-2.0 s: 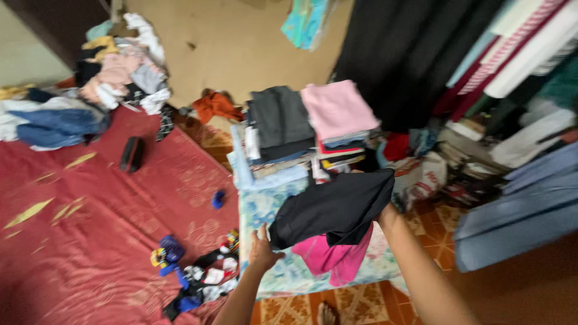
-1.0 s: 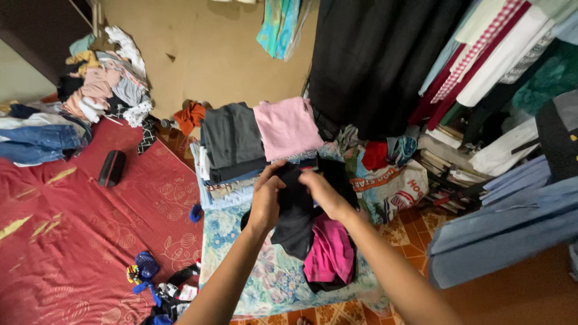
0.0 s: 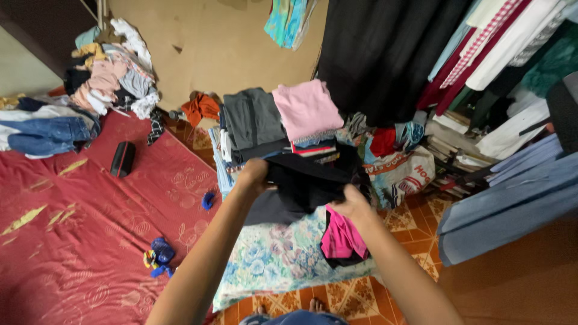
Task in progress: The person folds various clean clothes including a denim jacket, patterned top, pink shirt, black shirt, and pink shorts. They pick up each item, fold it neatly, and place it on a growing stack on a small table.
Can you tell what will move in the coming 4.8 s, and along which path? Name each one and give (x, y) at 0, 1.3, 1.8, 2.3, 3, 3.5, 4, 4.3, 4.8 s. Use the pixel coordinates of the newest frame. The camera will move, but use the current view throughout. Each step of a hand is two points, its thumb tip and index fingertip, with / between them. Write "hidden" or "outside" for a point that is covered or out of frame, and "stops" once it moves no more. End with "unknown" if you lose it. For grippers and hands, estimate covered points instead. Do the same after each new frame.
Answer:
plain black shorts: (296, 188) (294, 208) (290, 201) (287, 206) (282, 213) (290, 195) (278, 183) (308, 194) (307, 210)
left hand: (270, 164)/(276, 164) (277, 233)/(275, 225) (258, 222)/(256, 218) (259, 233)/(250, 215) (221, 188)/(218, 187) (245, 181)/(233, 182) (237, 162)/(219, 167) (280, 189)/(278, 162) (289, 174)/(290, 163)
right hand: (337, 180)/(329, 176) (332, 242)/(337, 224) (331, 237)/(337, 230) (335, 172)/(322, 169) (322, 178)/(321, 168) (346, 150)/(339, 156) (340, 158)/(352, 155) (356, 150)/(358, 158) (307, 170)/(292, 160)

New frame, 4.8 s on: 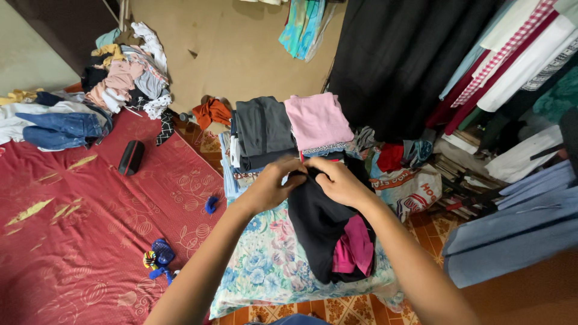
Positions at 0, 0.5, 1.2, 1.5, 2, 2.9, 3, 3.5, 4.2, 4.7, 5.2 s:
plain black shorts: (318, 217) (275, 197) (277, 212) (254, 212) (257, 231) (247, 224) (245, 224) (221, 104) (254, 110) (260, 123) (260, 123)
pink Nike shorts: (354, 246) (354, 246) (354, 246) (354, 246) (354, 246) (354, 246) (354, 246) (354, 246) (354, 246) (340, 230) (340, 200)
left hand: (303, 179)/(305, 168) (267, 161)/(266, 155) (270, 188)/(269, 179) (270, 246)/(270, 235) (269, 264)/(266, 260) (244, 235)/(250, 239) (235, 236)/(243, 239) (211, 116)/(205, 108) (236, 132)/(216, 129) (305, 221)/(303, 225) (316, 206)/(316, 196)
right hand: (320, 177)/(306, 165) (312, 187)/(318, 172) (303, 179)/(297, 175) (311, 227)/(297, 227) (291, 238)/(285, 236) (253, 240)/(255, 230) (249, 223)/(252, 231) (256, 105)/(249, 105) (272, 156)/(272, 162) (339, 238)/(350, 236) (360, 204)/(351, 202)

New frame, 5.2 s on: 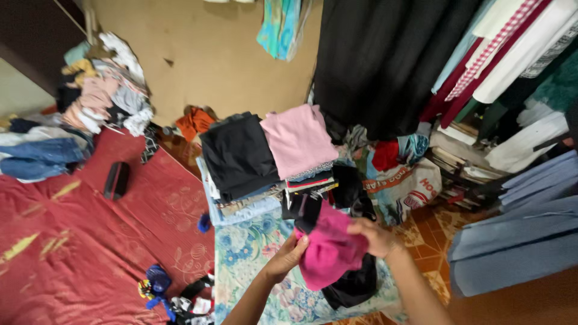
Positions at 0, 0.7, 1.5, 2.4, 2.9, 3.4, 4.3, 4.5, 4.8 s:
pink Nike shorts: (327, 244) (289, 271) (265, 271) outside (253, 317) (254, 324) (254, 278) (252, 280) (252, 284)
left hand: (307, 238)/(307, 223) (241, 217)/(253, 211) (232, 212)/(227, 205) (273, 222)/(272, 213) (261, 226)/(259, 222) (240, 253)/(240, 232) (277, 304)/(271, 302) (239, 287)/(235, 286) (240, 284)/(232, 278)
right hand: (352, 229)/(343, 227) (331, 194)/(325, 181) (349, 192)/(349, 190) (271, 236)/(263, 214) (285, 252)/(285, 221) (292, 232)/(287, 205) (304, 280)/(298, 277) (274, 259)/(268, 254) (258, 266)/(248, 257)

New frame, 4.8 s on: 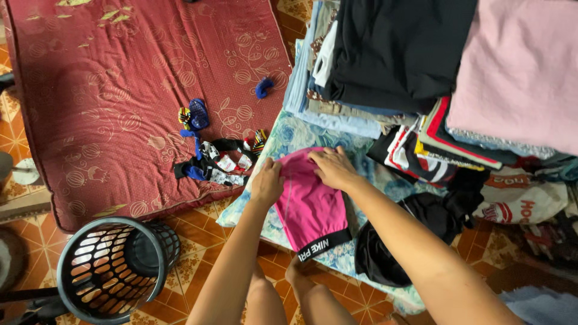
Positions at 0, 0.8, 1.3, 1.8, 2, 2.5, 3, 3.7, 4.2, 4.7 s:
pink Nike shorts: (310, 203) (311, 205) (311, 208) (320, 212) (344, 199) (366, 199) (363, 188) (320, 186) (314, 178) (303, 168)
left hand: (284, 177)/(280, 166) (276, 178)/(279, 170) (284, 206)/(280, 200) (289, 195)/(286, 189) (300, 186)/(302, 179) (301, 184)/(314, 168) (302, 199)/(314, 193) (286, 171)/(284, 158) (299, 185)/(292, 186) (273, 155)/(272, 153)
right hand: (313, 175)/(309, 158) (313, 173)/(317, 168) (329, 201)/(333, 196) (356, 193)/(359, 185) (391, 199)/(399, 190) (425, 202)/(429, 184) (412, 210)/(411, 203) (361, 175)/(363, 154) (331, 181)/(332, 182) (337, 164)/(331, 161)

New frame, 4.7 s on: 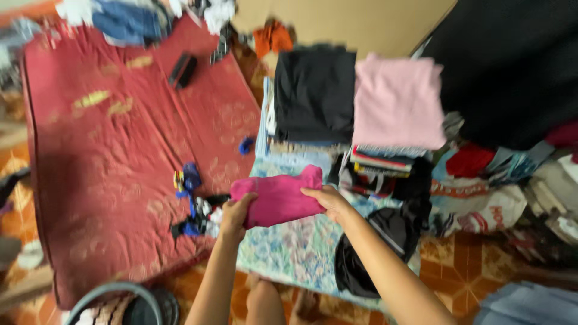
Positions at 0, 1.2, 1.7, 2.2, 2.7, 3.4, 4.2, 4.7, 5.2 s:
pink Nike shorts: (278, 199) (317, 70) (319, 89) stops
black garment with white piping: (379, 246) (379, 246) (379, 246) (390, 251) (379, 256) (343, 229) (355, 193) (331, 217) (323, 233)
left hand: (252, 192)/(252, 192) (323, 109)/(331, 109) (352, 220)/(352, 223) (383, 248)/(382, 242) (382, 227)/(362, 205) (292, 249)/(286, 227) (276, 150)/(275, 150) (260, 219)/(256, 212) (247, 258)/(245, 242)
right hand: (303, 190)/(300, 190) (313, 72)/(319, 53) (366, 215)/(369, 215) (402, 283)/(406, 266) (521, 214)/(521, 212) (403, 181)/(391, 169) (458, 175)/(466, 179) (401, 241)/(406, 242) (389, 272)/(401, 276)

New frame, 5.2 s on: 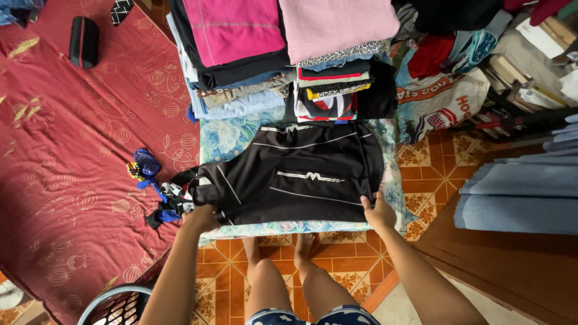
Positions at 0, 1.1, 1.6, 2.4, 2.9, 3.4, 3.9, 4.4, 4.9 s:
black garment with white piping: (294, 179) (297, 181) (295, 193) (290, 192) (287, 198) (286, 198) (287, 200) (312, 191) (316, 193)
left hand: (222, 227)/(216, 211) (271, 136)/(266, 116) (264, 176)/(262, 165) (205, 219)/(195, 229) (198, 219)/(205, 233) (192, 222)/(190, 221) (190, 211)/(191, 210) (282, 198)/(272, 191) (260, 188)/(253, 182)
right hand: (363, 196)/(376, 195) (331, 135)/(332, 124) (360, 173)/(369, 163) (296, 194)/(294, 179) (201, 183)/(198, 166) (184, 196)/(190, 183) (173, 201)/(175, 198) (280, 178)/(280, 182) (304, 194)/(307, 179)

